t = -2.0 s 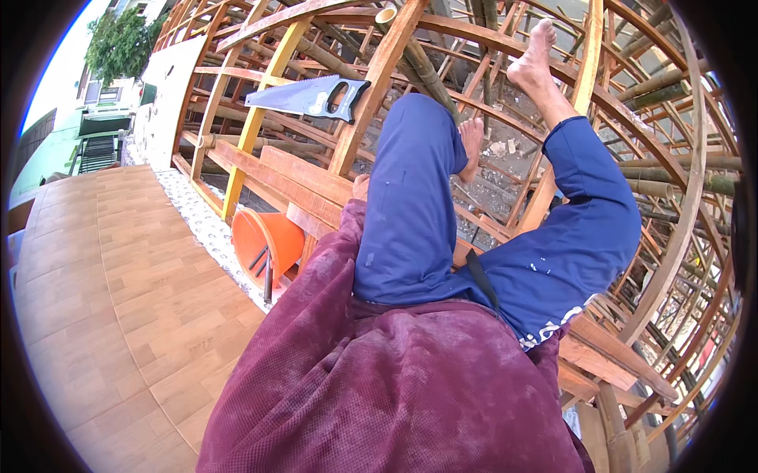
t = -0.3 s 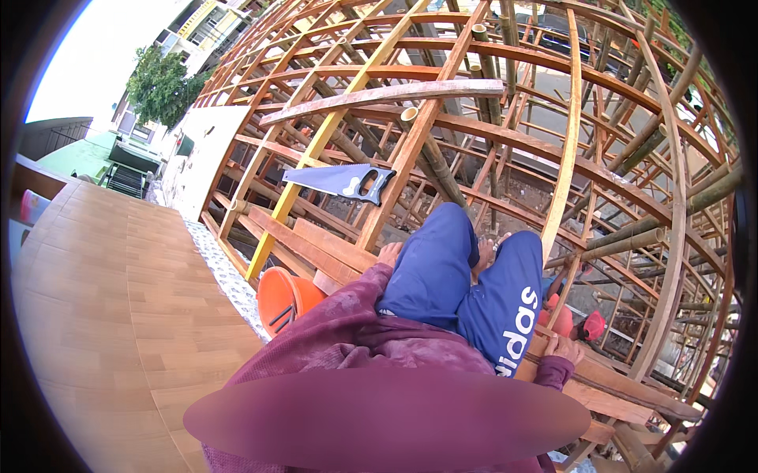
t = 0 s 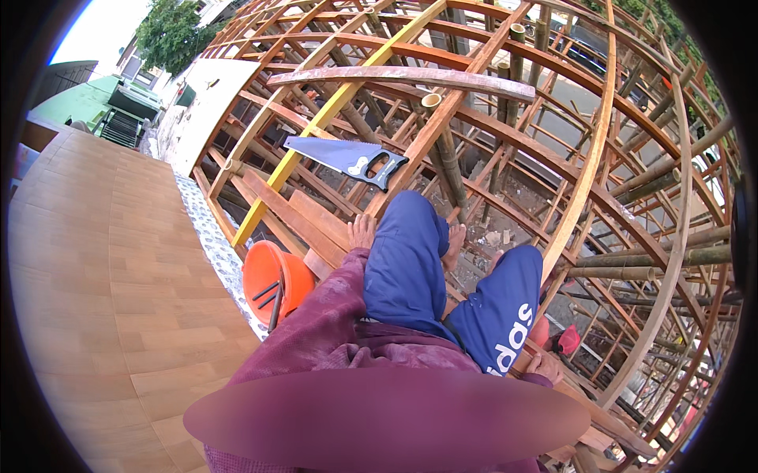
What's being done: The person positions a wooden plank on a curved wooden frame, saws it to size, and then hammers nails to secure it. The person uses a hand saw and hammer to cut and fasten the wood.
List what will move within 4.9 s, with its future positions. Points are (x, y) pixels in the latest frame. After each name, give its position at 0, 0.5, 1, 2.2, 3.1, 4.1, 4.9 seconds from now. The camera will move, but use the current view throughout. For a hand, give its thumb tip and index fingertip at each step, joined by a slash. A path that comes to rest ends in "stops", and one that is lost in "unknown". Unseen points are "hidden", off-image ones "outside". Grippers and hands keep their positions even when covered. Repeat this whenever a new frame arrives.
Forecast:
hand saw with blue blade and black handle: (348, 158) (348, 158) (348, 158) (348, 158) (342, 162) (596, 332) (553, 425)
left hand: (376, 229)/(373, 217) (400, 241)/(393, 229) (397, 234)/(390, 221) (380, 241)/(382, 229) (357, 166)/(356, 185) (559, 328)/(563, 317) (412, 107)/(408, 82)
right hand: (538, 353)/(538, 355) (564, 283)/(577, 281) (553, 258)/(561, 257) (549, 268)/(552, 272) (566, 263)/(581, 261) (495, 340)/(517, 334) (491, 413)/(506, 415)

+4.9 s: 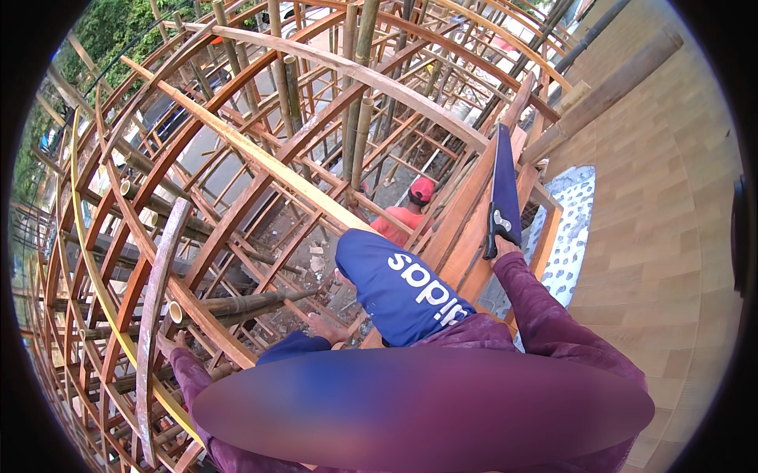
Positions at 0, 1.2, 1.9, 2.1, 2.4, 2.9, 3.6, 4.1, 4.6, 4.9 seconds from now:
hand saw with blue blade and black handle: (503, 195) (504, 136) (507, 162) (508, 169) (509, 180) (510, 194) (505, 201) (493, 199) hidden hidden
weathered reddish wooden plank: (149, 325) (154, 328) (159, 341) (170, 342) (198, 350) (205, 346) (197, 349) (193, 364) (192, 362) (187, 357)
left hand: (182, 334)/(157, 330) (169, 306)/(147, 294) (178, 306)/(157, 302) (196, 318)/(173, 309) (205, 348)/(186, 339) (210, 361)/(189, 348) (216, 360)/(180, 337) (226, 383)/(210, 393) (236, 351)/(236, 348) (227, 371)/(230, 366)
right hand: (493, 258)/(493, 242) (507, 251)/(512, 228) (479, 215)/(481, 196) (478, 215)/(479, 195) (505, 235)/(505, 213) (505, 257)/(505, 234) (493, 268)/(498, 238) (491, 265)/(488, 241) (274, 260)/(230, 247) (269, 254)/(253, 244)

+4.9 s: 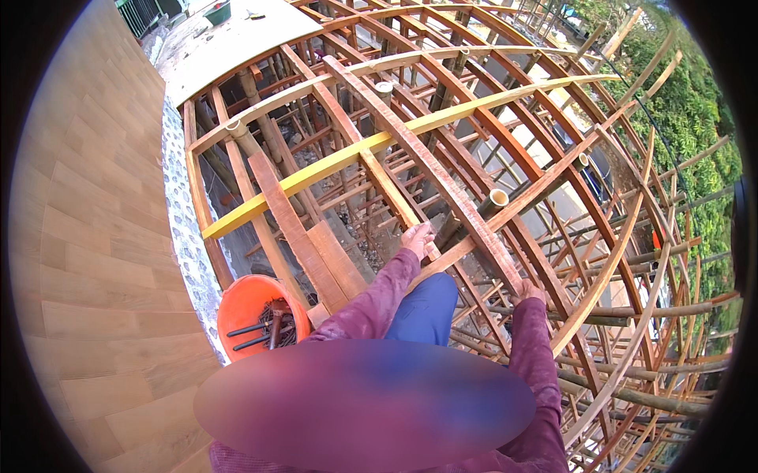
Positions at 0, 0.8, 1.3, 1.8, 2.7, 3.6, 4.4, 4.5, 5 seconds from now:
weathered reddish wooden plank: (441, 177) (466, 229) (483, 211) (525, 258) (479, 299) (517, 352) (519, 361) stops
left hand: (426, 221)/(426, 223) (527, 297)/(531, 295) (549, 376)/(560, 347) (432, 207)/(468, 181) (405, 181)/(432, 146) (468, 298)/(487, 274) (466, 300)/(479, 281) (465, 298)/(477, 283) (455, 308)/(474, 286)
right hand: (510, 300)/(521, 288) (562, 382)/(591, 350) (526, 346)/(555, 297) (544, 345)/(559, 326) (482, 316)/(496, 275) (516, 378)/(530, 355) (479, 428)/(497, 429) (478, 433)/(494, 433) (474, 437)/(480, 435)

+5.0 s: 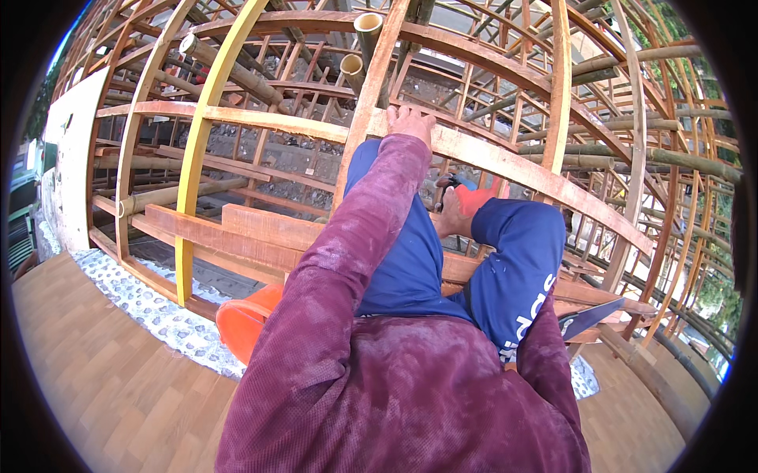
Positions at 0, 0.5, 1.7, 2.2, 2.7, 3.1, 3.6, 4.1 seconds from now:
weathered reddish wooden plank: (527, 174) (541, 183) (530, 172) (542, 178) (545, 181) (541, 182) (543, 183) (543, 163)
left hand: (425, 159)/(428, 123) (412, 156)/(410, 117) (404, 138)/(414, 115) (405, 149)/(401, 112) (490, 152)/(512, 162) (491, 154)/(505, 163) (523, 173)/(506, 160) (527, 157)/(504, 138)
right hand: (541, 264)/(545, 258) (529, 248)/(529, 250) (554, 217)/(552, 213) (561, 187)/(558, 186) (560, 188)/(558, 189) (559, 190)/(558, 191) (558, 203)/(560, 213) (559, 295)/(561, 293)

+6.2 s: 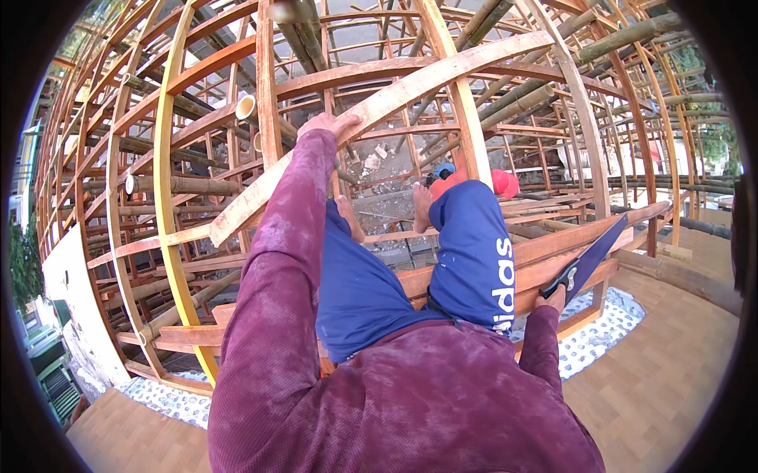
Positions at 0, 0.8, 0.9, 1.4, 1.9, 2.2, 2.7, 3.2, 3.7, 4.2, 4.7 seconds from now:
hand saw with blue blade and black handle: (586, 263) (415, 142) (408, 145) (403, 154) (408, 158) (406, 160) (405, 159) (407, 161) (416, 169) (417, 172) (422, 178)
left hand: (332, 132)/(342, 122) (332, 128)/(341, 118) (328, 130)/(338, 117) (326, 129)/(334, 119) (347, 111)/(338, 116) (340, 109)/(339, 111) (334, 116)/(342, 109) (345, 104)/(331, 125) (348, 108)/(333, 124) (336, 115)/(336, 115) (345, 108)/(328, 133)
right hand: (543, 298)/(560, 282) (466, 234)/(471, 224) (459, 235)/(463, 226) (455, 241)/(460, 232) (461, 243)/(466, 233) (461, 247)/(460, 198) (463, 246)/(458, 194) (467, 246)/(459, 193) (474, 252)/(466, 200) (477, 256)/(469, 203) (482, 260)/(473, 211)

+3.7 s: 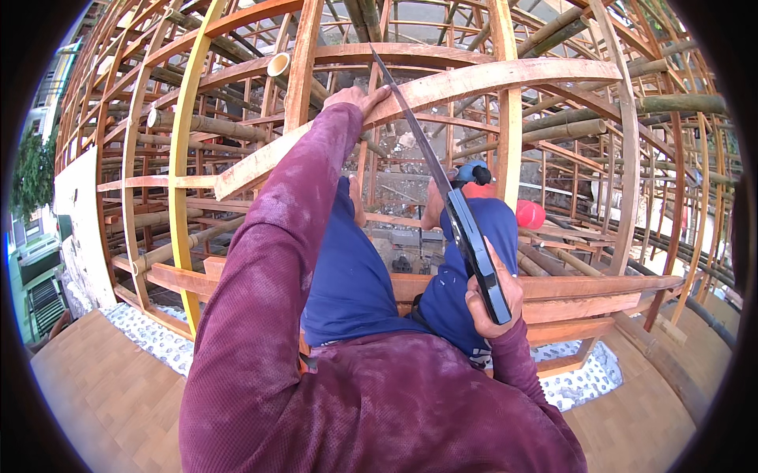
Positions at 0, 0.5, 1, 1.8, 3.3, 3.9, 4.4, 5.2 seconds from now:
hand saw with blue blade and black handle: (441, 180) (441, 184) (445, 190) (419, 117) (415, 119) (411, 90) (417, 109) (433, 146)
left hand: (388, 94)/(370, 105) (375, 97)/(375, 97) (385, 93)/(362, 113) (390, 88)/(364, 107) (374, 87)/(360, 105) (377, 88)/(362, 104) (379, 88)/(363, 105) (371, 91)/(356, 107)
right hand: (473, 285)/(481, 230) (475, 290)/(483, 234) (479, 295)/(485, 243) (456, 208)/(459, 156) (469, 217)/(465, 190) (458, 185)/(451, 168) (469, 208)/(465, 186) (476, 254)/(474, 225)

